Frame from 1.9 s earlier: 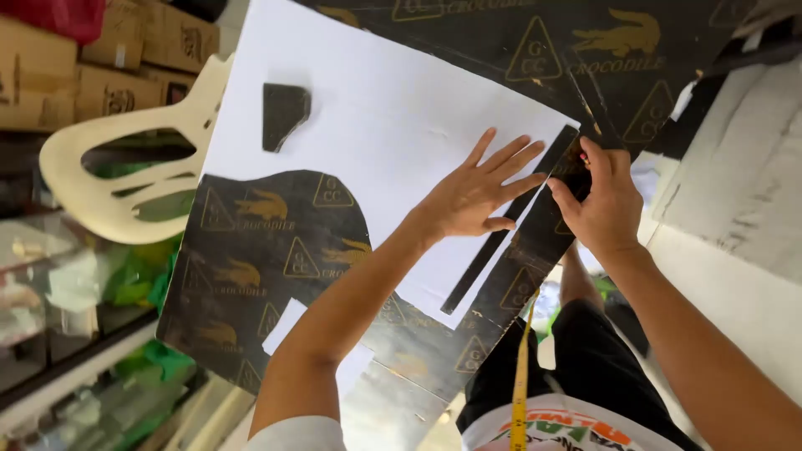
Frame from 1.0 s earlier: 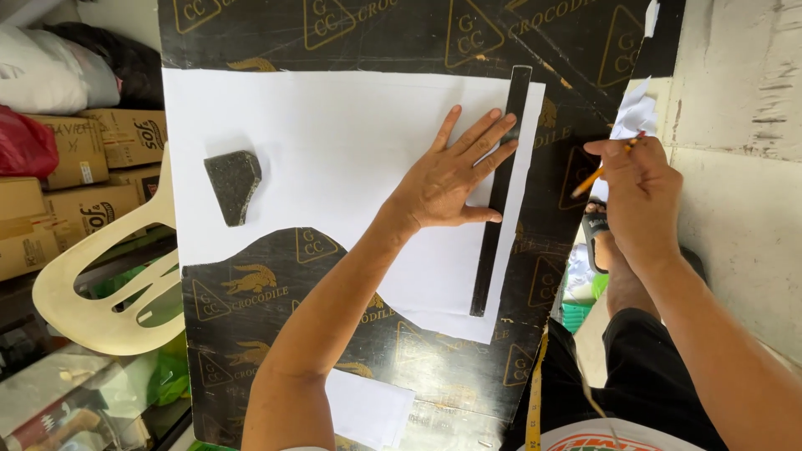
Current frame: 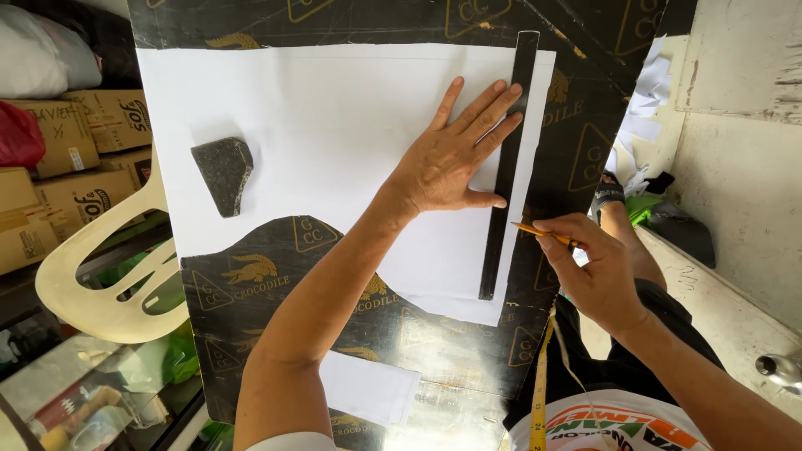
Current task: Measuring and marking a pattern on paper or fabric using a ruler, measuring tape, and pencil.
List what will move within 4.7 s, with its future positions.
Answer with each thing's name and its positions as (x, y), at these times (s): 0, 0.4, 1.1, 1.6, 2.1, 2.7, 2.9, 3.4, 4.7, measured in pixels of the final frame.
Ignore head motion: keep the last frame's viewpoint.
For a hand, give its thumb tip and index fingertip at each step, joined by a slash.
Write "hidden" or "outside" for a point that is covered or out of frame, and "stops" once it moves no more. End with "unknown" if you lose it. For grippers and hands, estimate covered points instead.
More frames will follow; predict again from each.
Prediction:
black straight ruler: (508, 165) (506, 159) (505, 166) (502, 169) (503, 164) (500, 173) (498, 176) (520, 184) outside
yellow pencil: (551, 236) (543, 252) (529, 241) (589, 4) (534, 157) (556, 340) (589, 275) (692, 72) hidden
yellow measuring tape: (541, 382) (541, 382) (541, 382) (541, 382) (541, 382) (541, 382) (541, 382) (541, 382) (694, 196)
left hand: (502, 206)/(524, 113) (501, 215)/(520, 112) (496, 214)/(517, 114) (495, 213)/(514, 113) (501, 216)/(516, 112) (511, 208)/(514, 126) (502, 212)/(481, 196) (510, 211)/(504, 215) (637, 87)/(665, 99)
right hand: (544, 241)/(537, 227) (536, 257)/(528, 244) (519, 245)/(510, 246) outside (523, 157)/(523, 150) (552, 350)/(552, 356) (669, 268)/(644, 265) (647, 89)/(661, 94) (675, 115)/(658, 127)

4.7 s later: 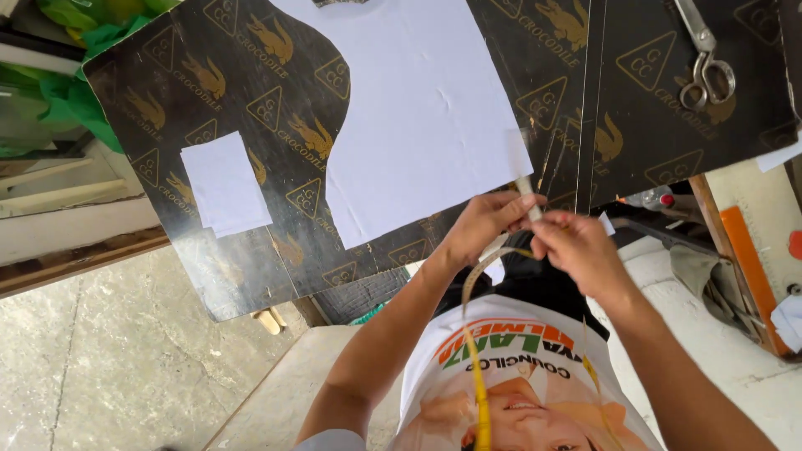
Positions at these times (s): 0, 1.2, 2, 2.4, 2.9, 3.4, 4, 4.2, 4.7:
yellow pencil: hidden hidden (549, 206) (552, 207) (546, 181) stops
yellow measuring tape: (508, 248) (523, 216) (529, 205) (531, 209) stops
left hand: (541, 193)/(540, 215) (527, 175)/(511, 139) (523, 172)/(511, 139) (529, 171)/(512, 136) (531, 171)/(515, 135) stops
right hand: (535, 225)/(526, 226) (528, 214)/(519, 222) (530, 204)/(521, 216) (533, 207)/(533, 229) (543, 180)/(533, 165) (547, 177)/(535, 163) stops

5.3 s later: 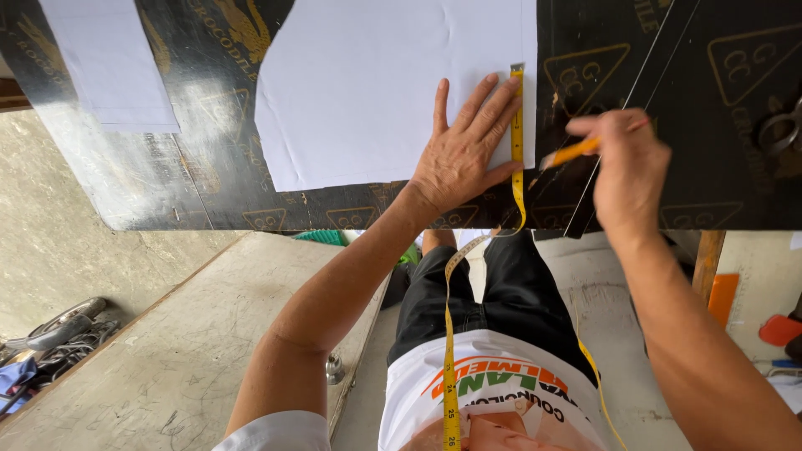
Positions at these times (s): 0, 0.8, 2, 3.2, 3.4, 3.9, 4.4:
yellow pencil: (583, 148) (553, 65) (566, 120) (541, 154) (539, 154) (426, 211) (426, 209)
yellow measuring tape: (519, 194) (518, 191) (518, 190) (407, 200) (388, 200) (381, 198) (375, 203)
left hand: (529, 163)/(520, 94) (523, 163)/(517, 94) (529, 162)/(515, 99) (414, 177)/(388, 120) (391, 177)/(370, 122) (394, 169)/(373, 116) (390, 184)/(371, 120)
right hand: (608, 117)/(575, 127) (539, 54)/(540, 63) (546, 110)/(538, 109) (526, 138)/(522, 119) (524, 136)/(519, 121) (415, 194)/(400, 185) (414, 194)/(401, 183)

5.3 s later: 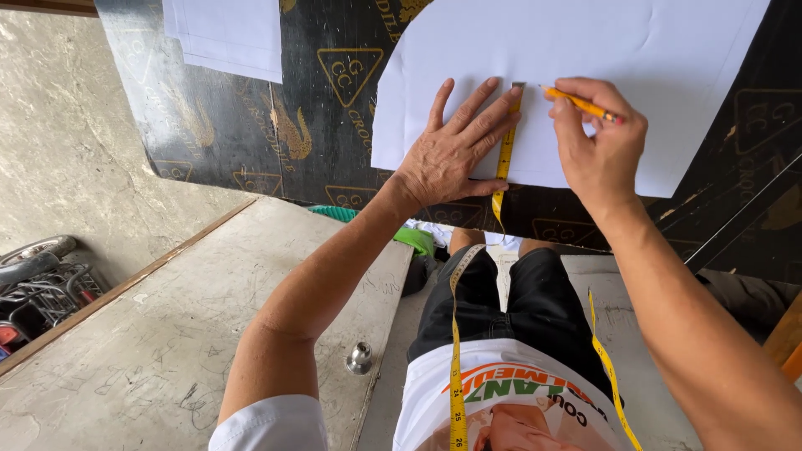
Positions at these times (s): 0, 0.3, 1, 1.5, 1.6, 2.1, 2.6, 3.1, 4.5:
yellow pencil: (581, 103) (556, 80) (560, 138) (554, 140) (552, 139) (640, 193) (670, 201) (675, 204) (631, 229)
yellow measuring tape: (497, 203) (497, 202) (497, 202) (497, 201) (496, 202) (522, 213) (592, 207) (593, 209) (596, 212)
left hand: (517, 189)/(520, 111) (515, 189)/(519, 108) (517, 189)/(516, 107) (516, 189)/(516, 107) (516, 188)/(515, 108) (540, 197)/(556, 126) (599, 183)/(621, 119) (607, 183)/(622, 111) (606, 191)/(623, 119)
right hand: (560, 97)/(556, 85) (543, 77)/(528, 76) (541, 133)/(532, 128) (538, 131)/(530, 130) (538, 130)/(528, 131) (622, 173)/(623, 153) (646, 187)/(652, 163) (662, 182)/(658, 167) (617, 207)/(606, 191)

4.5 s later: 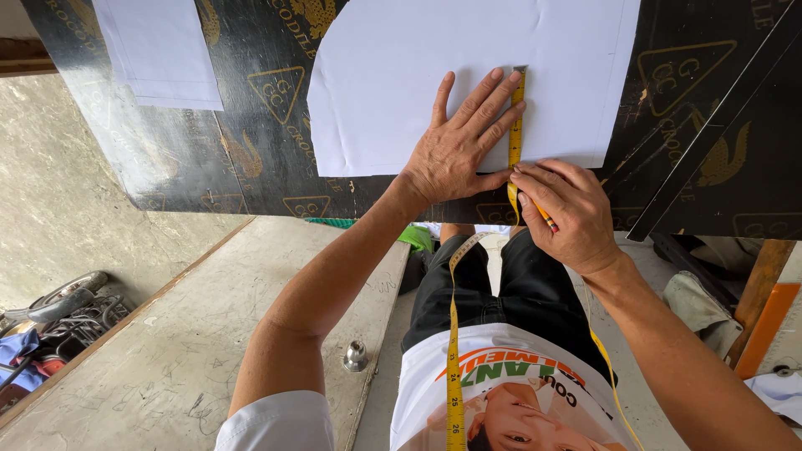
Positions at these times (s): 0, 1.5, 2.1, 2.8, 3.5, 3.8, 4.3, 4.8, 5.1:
yellow pencil: (540, 207) (564, 126) (552, 131) (557, 154) (347, 217) (347, 217) (347, 214) (357, 126) (350, 90)
yellow measuring tape: (513, 194) (511, 194) (510, 196) (337, 209) (315, 196) stops
left hand: (525, 172)/(525, 101) (520, 176)/(517, 94) (522, 175)/(516, 96) (365, 184)/(347, 126) (346, 170)/(333, 113) (349, 171)/(339, 113) (341, 176)/(334, 116) stops
right hand: (525, 187)/(512, 174) (545, 119)/(537, 114) (535, 113)/(531, 116) (541, 133)/(540, 113) (338, 199)/(319, 185) (339, 199)/(322, 185) (344, 198)/(327, 185) (335, 113)/(332, 106) (334, 86)/(327, 88)

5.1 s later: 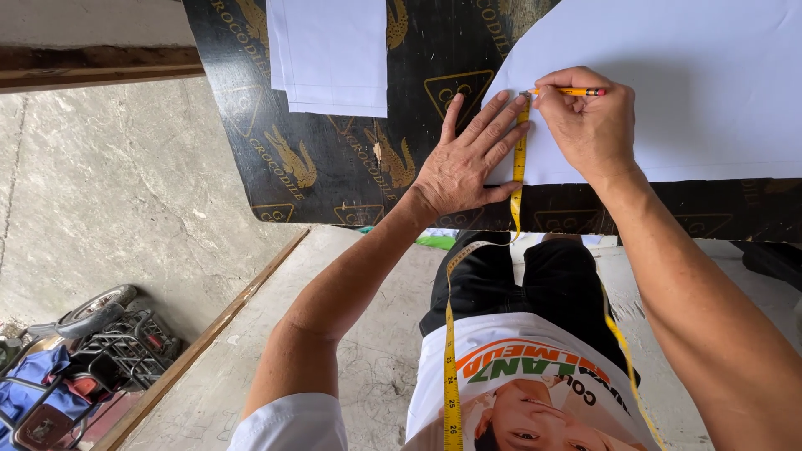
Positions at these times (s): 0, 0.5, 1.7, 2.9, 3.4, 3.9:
black straight ruler: outside outside outside outside (751, 90) (753, 81)
yellow pencil: (568, 91) (578, 130) outside outside outside outside
yellow measuring tape: (516, 207) (515, 206) (530, 218) outside stops
left hand: (528, 186)/(530, 121) (522, 183)/(525, 118) (512, 232)/(547, 202) outside/(709, 105) (774, 47)/(661, 65) outside/(699, 66)
right hand: (545, 88)/(536, 90) (551, 126)/(546, 121) outside outside outside outside

